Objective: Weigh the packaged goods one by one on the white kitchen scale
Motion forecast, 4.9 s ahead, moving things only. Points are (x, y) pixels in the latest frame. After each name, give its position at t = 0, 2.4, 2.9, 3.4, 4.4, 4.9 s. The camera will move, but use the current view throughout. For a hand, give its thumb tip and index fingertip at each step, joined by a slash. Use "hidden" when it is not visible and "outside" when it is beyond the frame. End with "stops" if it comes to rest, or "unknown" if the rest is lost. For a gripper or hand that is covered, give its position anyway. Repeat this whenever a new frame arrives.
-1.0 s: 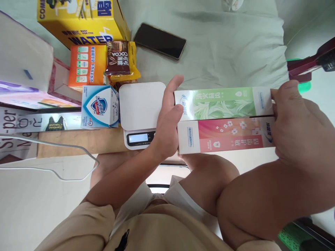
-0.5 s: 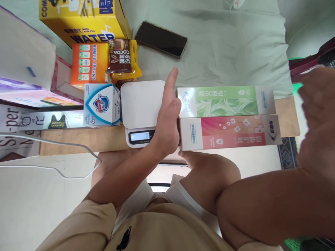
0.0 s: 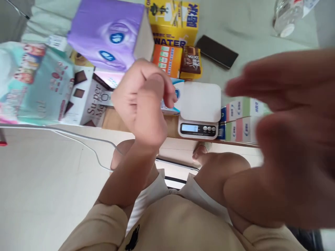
silver R&O toothpaste box: (106, 98) (228, 83) (215, 84) (224, 79) (213, 86) (297, 25)
left hand: (157, 73)/(173, 100) (234, 84)/(225, 75) unknown
right hand: (211, 127)/(183, 97) (205, 116)/(211, 93) (198, 119)/(208, 96) (184, 160)/(182, 161) (161, 203)/(218, 191) unknown

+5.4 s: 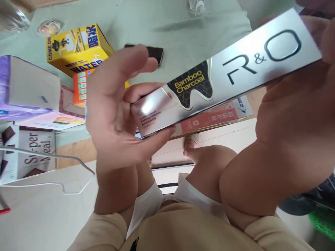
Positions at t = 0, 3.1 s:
silver R&O toothpaste box: (222, 75) (180, 93)
left hand: (176, 128)/(139, 54) (45, 84)/(62, 123)
right hand: (332, 21)/(280, 63) (93, 221)/(117, 211)

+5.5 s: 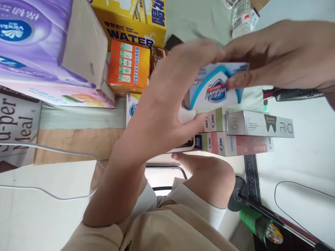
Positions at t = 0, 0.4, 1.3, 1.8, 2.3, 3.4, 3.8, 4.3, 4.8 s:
blue and white Safeguard soap box: (217, 89) (215, 94) (210, 108) (200, 111) stops
yellow and white Safeguard soap box: (133, 109) (133, 109) (133, 109) (133, 109) (133, 109) (138, 144) (174, 113) (173, 115) (173, 115)
left hand: (205, 116)/(222, 75) (179, 91)/(182, 72) (158, 86)/(168, 70) (113, 75)/(122, 70) unknown
right hand: (215, 85)/(209, 72) (219, 90)/(214, 86) (214, 97)/(208, 100) (177, 112)/(170, 102) (145, 137)/(142, 111) (140, 155)/(144, 122) (180, 131)/(187, 112) (173, 126)/(198, 113) (187, 120)/(187, 113)

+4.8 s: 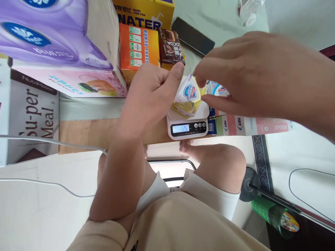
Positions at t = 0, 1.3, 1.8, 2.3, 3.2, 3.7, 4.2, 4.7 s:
yellow and white Safeguard soap box: (187, 96) (227, 67) (226, 74) (224, 83) stops
brown cocoa snack packet: (171, 47) (171, 47) (171, 47) (171, 47) (163, 36) (175, 31) (179, 48) (178, 57)
yellow snack packet: (170, 66) (170, 66) (170, 66) (170, 66) (168, 62) (172, 48) (177, 61) (173, 65)
left hand: (183, 63)/(155, 94) (182, 62)/(152, 83) (181, 71)/(157, 87) (178, 75)/(155, 86) (170, 83)/(148, 93) (170, 83)/(148, 95) (169, 84)/(145, 95) (169, 83)/(144, 94)
right hand: (202, 99)/(202, 91) (227, 80)/(223, 58) unknown

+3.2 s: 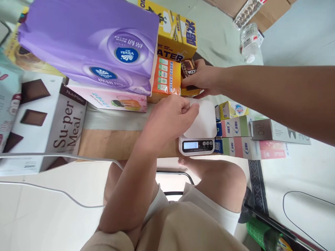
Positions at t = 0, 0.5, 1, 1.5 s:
brown cocoa snack packet: (189, 70) (200, 69) (200, 80) (206, 93)
yellow snack packet: (191, 90) (196, 81) (197, 90) (201, 98)
right hand: (178, 88)/(186, 69) (192, 86)/(194, 69) (197, 92)/(203, 69) (184, 97)/(180, 78)

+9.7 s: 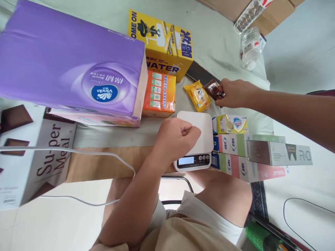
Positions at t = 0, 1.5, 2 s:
left hand: (193, 131)/(176, 137) (187, 127)/(170, 137) (188, 129)/(168, 139)

